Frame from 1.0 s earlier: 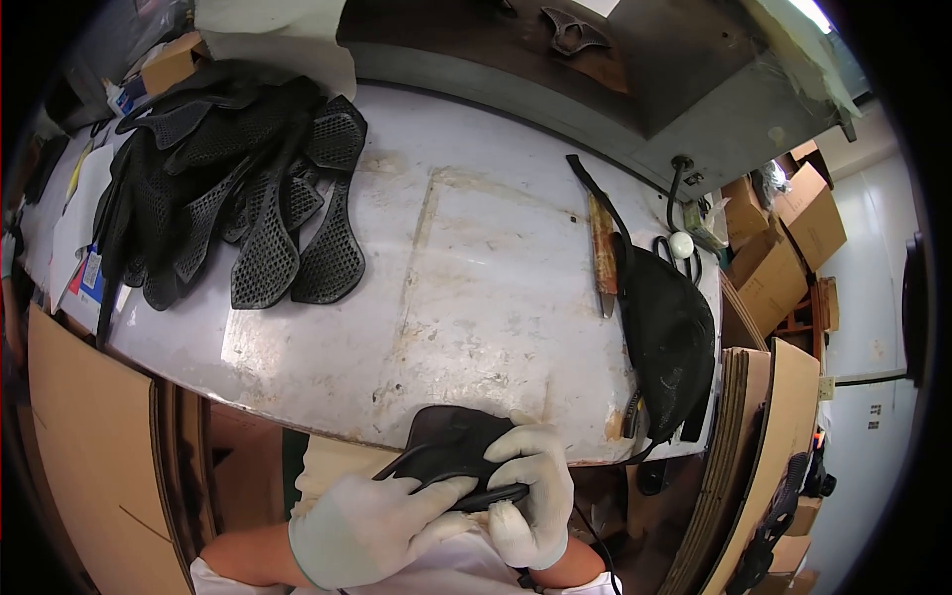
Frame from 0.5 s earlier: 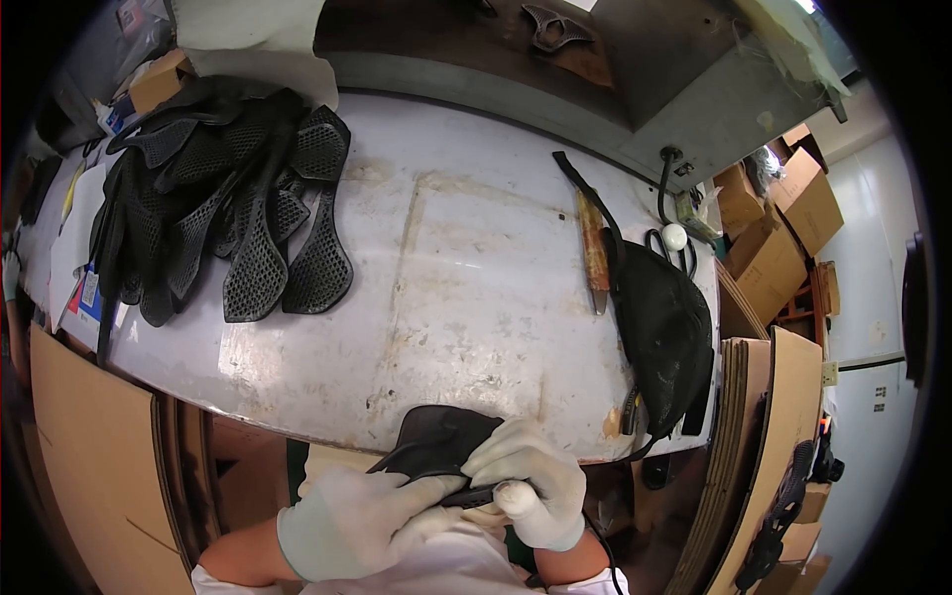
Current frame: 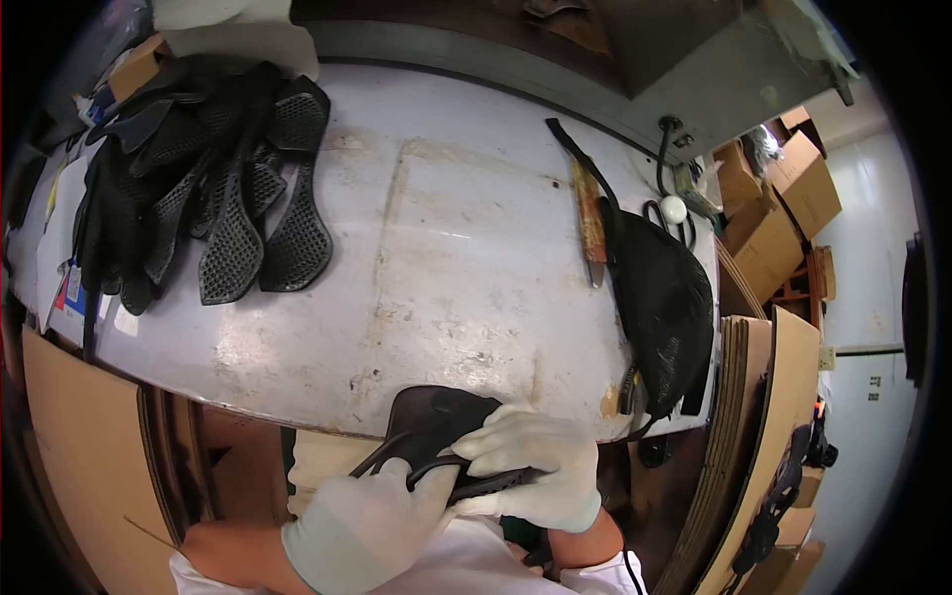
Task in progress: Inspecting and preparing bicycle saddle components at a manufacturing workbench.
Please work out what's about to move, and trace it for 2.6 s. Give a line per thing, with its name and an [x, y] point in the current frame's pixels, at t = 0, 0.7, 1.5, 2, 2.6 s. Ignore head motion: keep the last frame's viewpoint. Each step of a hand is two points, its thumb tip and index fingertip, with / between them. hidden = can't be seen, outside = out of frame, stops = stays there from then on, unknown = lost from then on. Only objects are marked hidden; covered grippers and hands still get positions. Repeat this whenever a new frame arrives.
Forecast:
black lattice bicycle saddle: [439, 439] [399, 519] [425, 508] [438, 513] [434, 507]
left hand: [448, 517]/[438, 474] [362, 555]/[365, 463] [411, 501]/[398, 462] [438, 528]/[415, 479] [397, 520]/[418, 471]
right hand: [458, 508]/[477, 464] [455, 518]/[442, 492] [442, 468]/[446, 457] [455, 507]/[461, 459] [493, 458]/[445, 440]

